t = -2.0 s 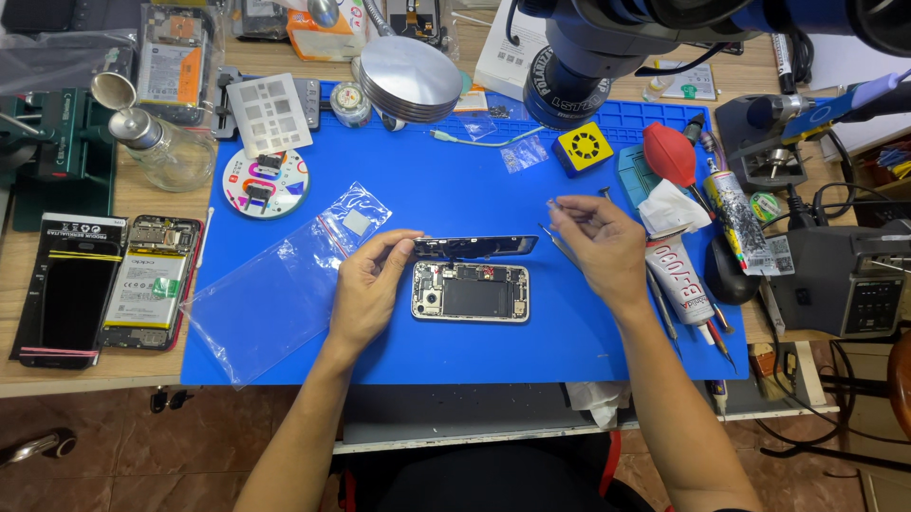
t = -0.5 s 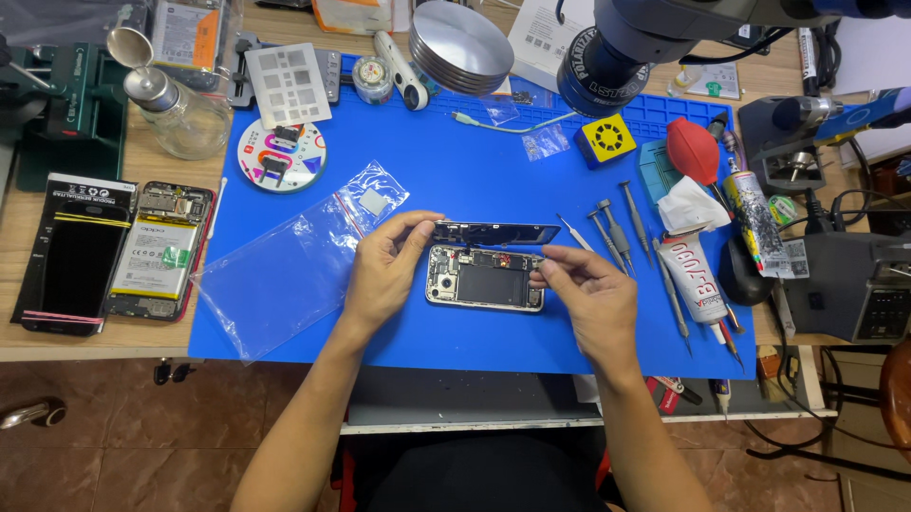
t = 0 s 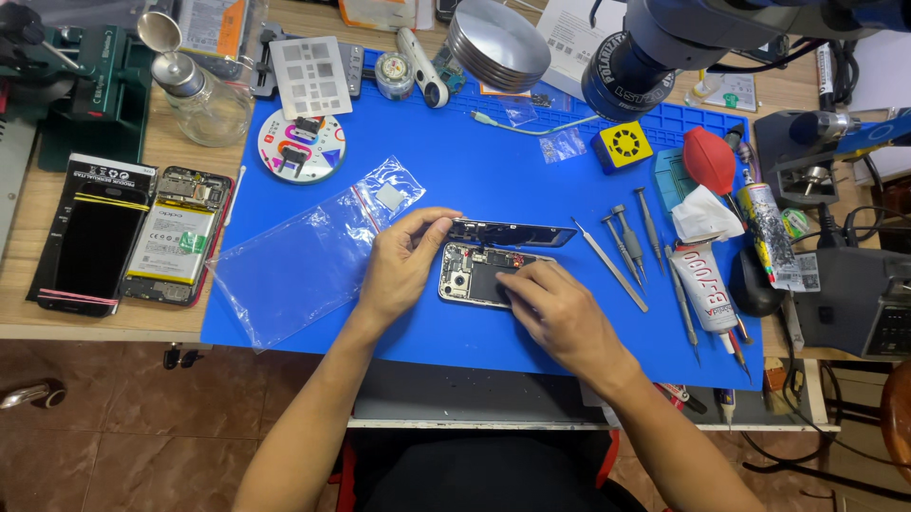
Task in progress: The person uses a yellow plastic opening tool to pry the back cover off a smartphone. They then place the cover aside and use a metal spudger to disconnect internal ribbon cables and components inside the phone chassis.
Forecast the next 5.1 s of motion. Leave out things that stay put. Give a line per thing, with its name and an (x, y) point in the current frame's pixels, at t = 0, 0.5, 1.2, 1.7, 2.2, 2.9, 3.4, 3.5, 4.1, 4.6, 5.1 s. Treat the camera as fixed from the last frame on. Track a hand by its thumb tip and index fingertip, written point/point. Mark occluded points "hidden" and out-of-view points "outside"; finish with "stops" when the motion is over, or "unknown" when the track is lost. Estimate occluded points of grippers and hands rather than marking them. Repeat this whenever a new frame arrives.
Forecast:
small metal connector bracket: (517, 261) (479, 259) (499, 271) (508, 268) (506, 277) (504, 276) (506, 276) (506, 275) (495, 284) (545, 257) (519, 282)
right hand: (508, 290)/(498, 279) (493, 277)/(485, 267) (507, 266)/(501, 254) (522, 269)/(509, 254) (515, 280)/(510, 266) (509, 285)/(510, 262) (512, 283)/(513, 259) (511, 282)/(513, 258) (504, 289)/(495, 274) (556, 262)/(538, 255) (525, 290)/(516, 276)

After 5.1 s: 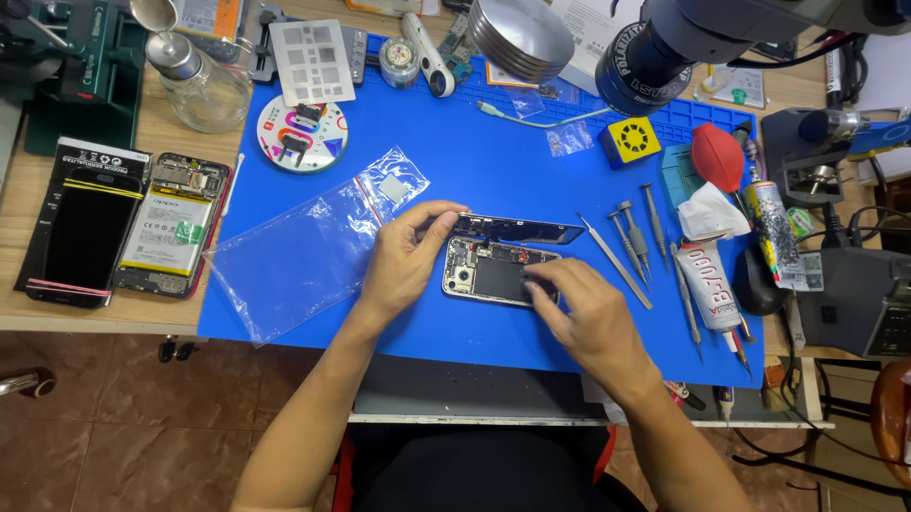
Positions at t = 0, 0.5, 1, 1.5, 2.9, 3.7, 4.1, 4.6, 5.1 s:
small metal connector bracket: (525, 277) hidden hidden hidden hidden hidden (489, 251) (482, 252) (481, 252)
right hand: (531, 285)/(523, 271) (514, 285)/(506, 275) (489, 254)/(485, 248) (487, 253)/(483, 248) (483, 256)/(477, 250) (539, 257)/(533, 242) (500, 254)/(494, 242) (494, 251)/(489, 240) (493, 252)/(487, 239)

